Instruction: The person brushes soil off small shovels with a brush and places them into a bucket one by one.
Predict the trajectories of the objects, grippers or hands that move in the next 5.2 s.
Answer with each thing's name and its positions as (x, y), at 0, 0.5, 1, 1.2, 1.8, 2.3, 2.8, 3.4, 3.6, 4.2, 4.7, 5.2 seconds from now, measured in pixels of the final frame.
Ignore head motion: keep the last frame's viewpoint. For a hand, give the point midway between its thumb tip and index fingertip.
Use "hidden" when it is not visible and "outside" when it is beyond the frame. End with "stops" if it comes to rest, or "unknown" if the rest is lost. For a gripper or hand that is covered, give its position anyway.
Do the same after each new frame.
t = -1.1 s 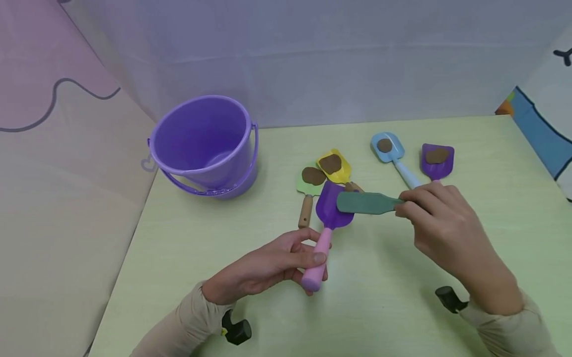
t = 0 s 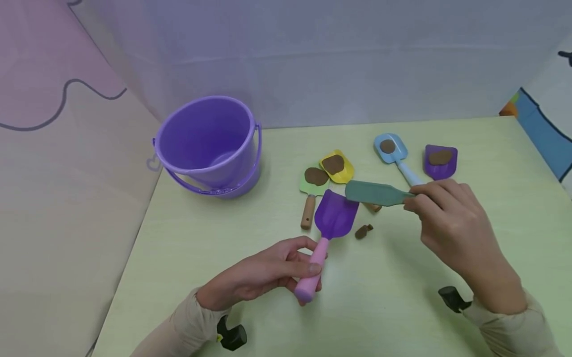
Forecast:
green brush: (386, 195) (388, 200) (385, 201) (382, 202) (366, 209) (363, 219) (362, 222) (365, 215) (366, 213) (363, 223) (365, 216) (370, 209)
purple shovel with pink handle: (324, 241) (311, 244) (316, 248) (313, 249) (319, 252) (322, 247) (321, 242) stops
left hand: (321, 264) (311, 272) (314, 276) (314, 278) (324, 276) (323, 265) (321, 255) stops
right hand: (413, 205) (412, 210) (407, 210) (403, 211) (386, 214) (382, 226) (382, 229) (390, 222) (392, 220) (387, 226) (390, 222) (393, 217)

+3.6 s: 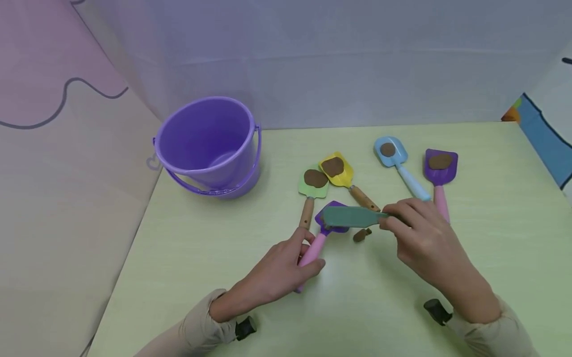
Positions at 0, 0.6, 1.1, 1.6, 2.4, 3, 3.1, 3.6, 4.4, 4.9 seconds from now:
green brush: (364, 217) (360, 227) (363, 220) (368, 213) (363, 218) (369, 210) (370, 209) (361, 218) (374, 206) (371, 207)
small brown soil clump: hidden hidden hidden (333, 226) (336, 228) (334, 224) (334, 224) (338, 220) (342, 215) hidden
right hand: (389, 225) (383, 231) (387, 227) (390, 222) (386, 227) (389, 219) (388, 219) (379, 227) (394, 213) (390, 215)

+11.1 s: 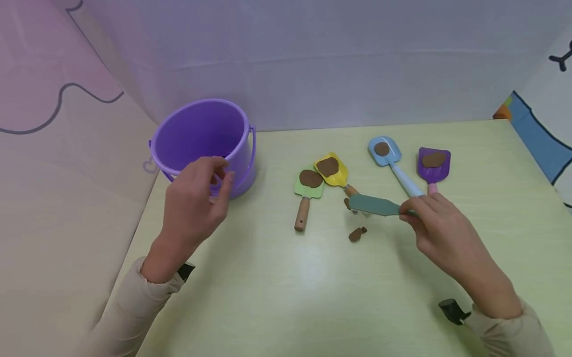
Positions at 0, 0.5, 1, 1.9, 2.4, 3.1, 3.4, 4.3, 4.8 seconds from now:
green brush: (385, 207) (377, 203) (371, 198) (374, 195) (374, 195) (375, 194) (371, 195) (358, 207) (358, 205)
light green shovel with wooden handle: (306, 197) (306, 197) (306, 197) (306, 196) (306, 194) (306, 195) (314, 205) (338, 228) (337, 226)
left hand: (227, 169) (271, 195) (297, 209) (305, 212) (306, 209) (306, 213) (314, 224) (341, 247) (340, 247)
right hand: (401, 216) (393, 211) (386, 206) (389, 204) (390, 203) (387, 200) (383, 199) (368, 209) (370, 207)

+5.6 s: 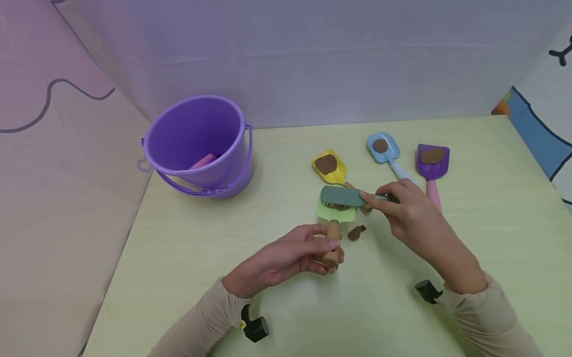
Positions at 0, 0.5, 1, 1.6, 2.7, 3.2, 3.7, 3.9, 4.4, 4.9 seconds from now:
flat brown soil patch: (337, 206) (334, 202) (325, 192) (323, 196) (335, 200) (333, 189) (338, 200) (339, 205) (338, 202) (337, 199)

